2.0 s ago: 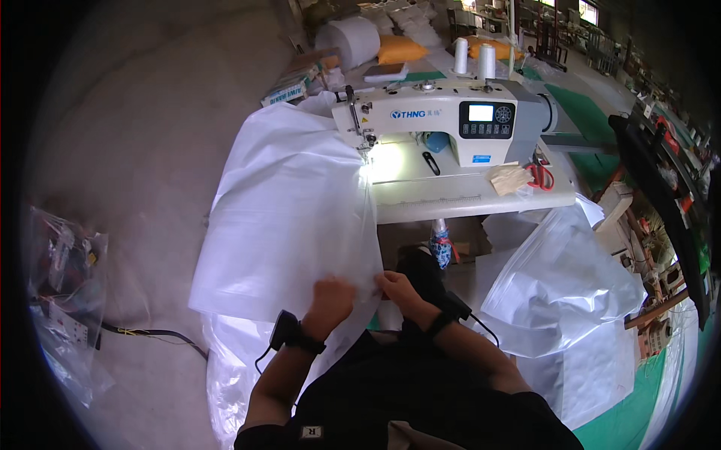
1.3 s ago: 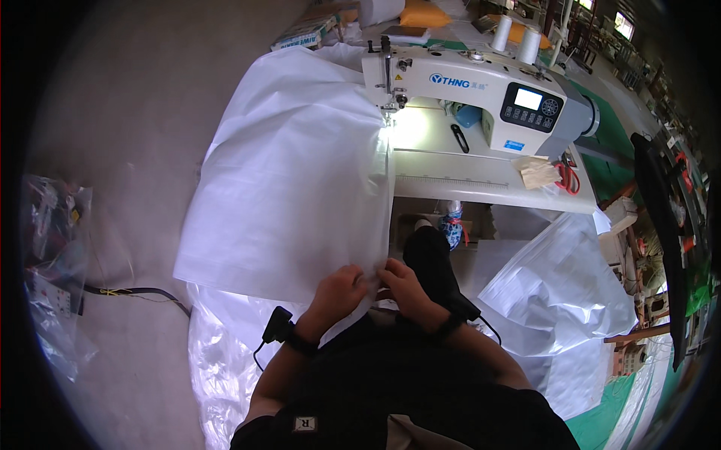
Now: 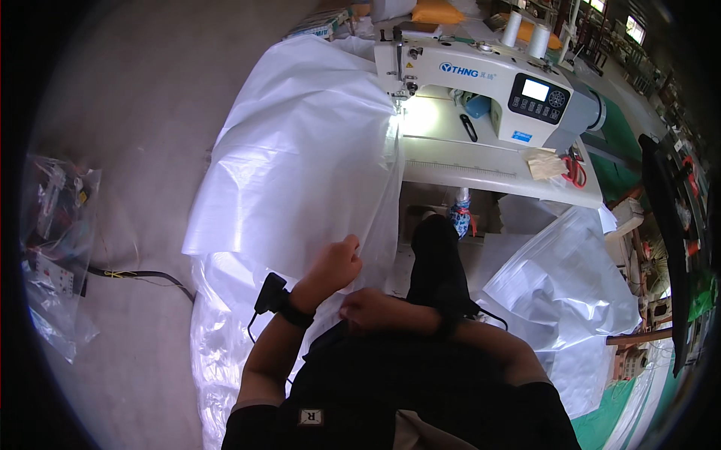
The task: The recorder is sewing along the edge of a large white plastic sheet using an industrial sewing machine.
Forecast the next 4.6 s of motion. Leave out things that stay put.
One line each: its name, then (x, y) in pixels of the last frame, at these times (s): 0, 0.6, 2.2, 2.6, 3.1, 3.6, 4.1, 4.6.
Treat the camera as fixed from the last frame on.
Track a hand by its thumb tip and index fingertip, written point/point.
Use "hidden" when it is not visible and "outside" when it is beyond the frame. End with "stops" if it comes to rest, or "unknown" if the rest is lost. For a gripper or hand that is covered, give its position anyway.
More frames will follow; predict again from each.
large white plastic sheet: (302, 169) (303, 161) (291, 159) (294, 153) (304, 135) (300, 135) (303, 129) (305, 131)
left hand: (359, 256)/(353, 247) (369, 259)/(364, 256) (369, 289)/(365, 287) (360, 287)/(356, 284) (369, 238)/(366, 239) (386, 214)/(384, 211) (308, 172)/(301, 167) (294, 149)/(278, 122)
right hand: (345, 315)/(344, 318) (365, 273)/(365, 280) (407, 158)/(413, 162) (394, 150)/(402, 137) (393, 172)/(403, 151) (391, 181)/(403, 155) (390, 180)/(399, 157) (397, 152)/(402, 139)

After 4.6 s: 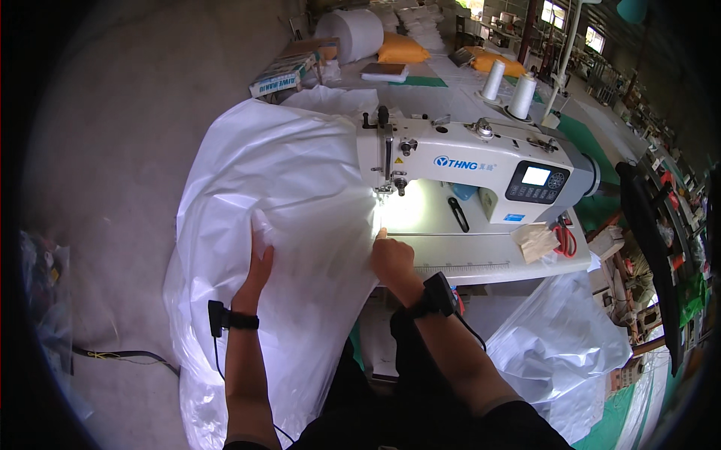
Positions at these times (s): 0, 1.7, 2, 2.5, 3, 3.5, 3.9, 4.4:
large white plastic sheet: (279, 231) (261, 258) (261, 244) (266, 249) (275, 227) (290, 196) (288, 184) (274, 232)
left hand: (269, 249)/(249, 220) (317, 439)/(327, 431) (383, 327)/(380, 321) (279, 234)/(272, 218) (283, 199)/(282, 184) (293, 256)/(293, 246) (286, 256)/(277, 239) (284, 248)/(279, 228)
right hand: (382, 249)/(387, 231) (356, 311)/(345, 314) (371, 336)/(371, 332) (335, 367)/(341, 359) (317, 361)/(312, 363) (318, 357)/(309, 351) (313, 336)/(316, 332) (348, 356)/(350, 348)

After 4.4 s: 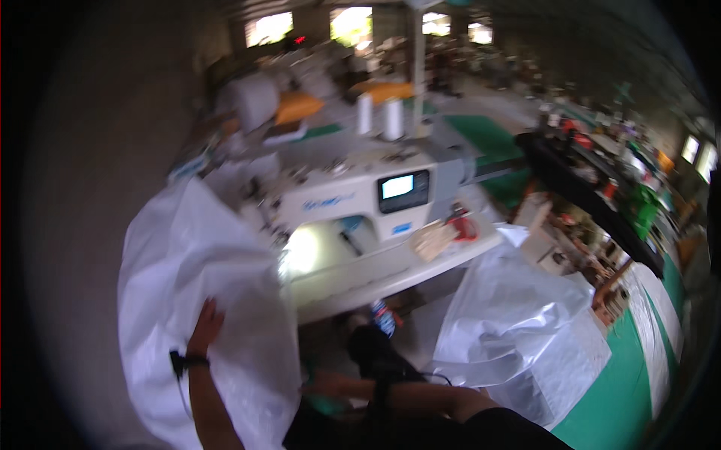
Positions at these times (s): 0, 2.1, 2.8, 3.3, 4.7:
large white plastic sheet: (208, 304) (226, 252) (204, 298) (214, 339) (206, 316)
right hand: (306, 394)/(307, 388) (354, 356)/(351, 351) (321, 375)/(315, 370) (339, 406)/(335, 406) (300, 322)/(301, 311)

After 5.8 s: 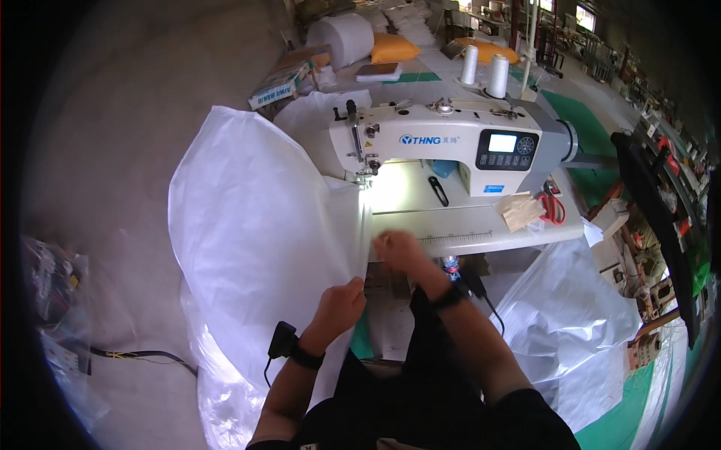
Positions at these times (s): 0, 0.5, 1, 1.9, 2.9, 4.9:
large white plastic sheet: (268, 231) (262, 231) (256, 233) (260, 243) (265, 229) (267, 241)
left hand: (361, 294)/(359, 292) (374, 300)/(370, 295) (366, 297)/(363, 297) (362, 298)/(354, 301) (275, 249)/(261, 233) (293, 290)/(287, 273)
right hand: (369, 250)/(376, 247) (371, 200)/(376, 198) (368, 209)/(371, 207) (373, 253)/(381, 248) (368, 223)/(372, 215) (327, 360)/(322, 361)

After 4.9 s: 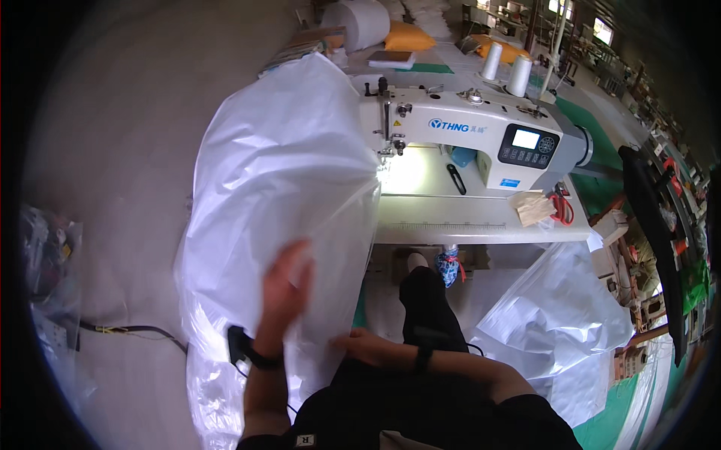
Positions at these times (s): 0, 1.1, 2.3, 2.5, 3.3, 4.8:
large white plastic sheet: (282, 214) (268, 242) (281, 216) (283, 209) (281, 208) (284, 200)
left hand: (307, 267)/(302, 248) (320, 356)/(303, 334) (337, 343)/(331, 340) (336, 341)/(328, 343) (372, 358)/(372, 361) (373, 319)/(368, 321)
right hand: (334, 342)/(327, 344) (341, 362)/(338, 364) (334, 378)/(336, 376) (325, 379)/(320, 377) (384, 178)/(391, 174) (382, 235)/(392, 213)

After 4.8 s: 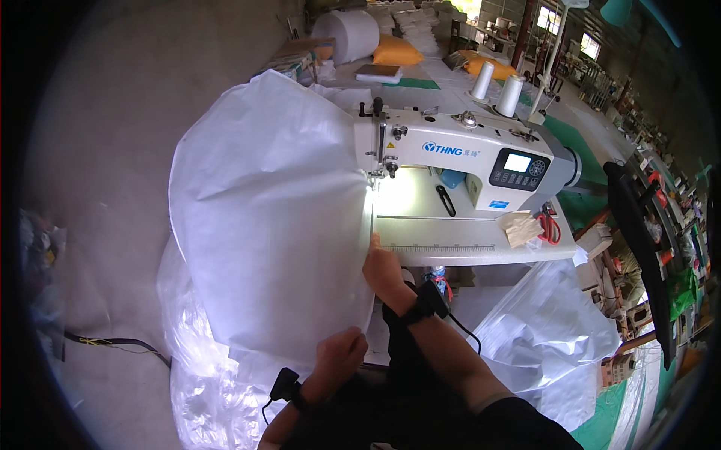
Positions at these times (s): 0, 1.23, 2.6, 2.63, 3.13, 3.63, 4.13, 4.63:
large white plastic sheet: (273, 219) (274, 211) (274, 184) (271, 181) (269, 228) (272, 264) (270, 243) (273, 236)
left hand: (364, 342)/(359, 344) (266, 240)/(256, 226) (252, 182)/(253, 180) (249, 185)/(250, 182) (256, 259)/(248, 244) (283, 251)/(267, 233) (269, 227)/(261, 222) (270, 221)/(264, 208)
right hand: (371, 257)/(381, 235) (373, 220)/(379, 214) (304, 278)/(305, 260) (304, 280)/(304, 261) (315, 381)/(296, 363) (340, 383)/(332, 386) (302, 348)/(313, 328) (312, 336)/(312, 330)

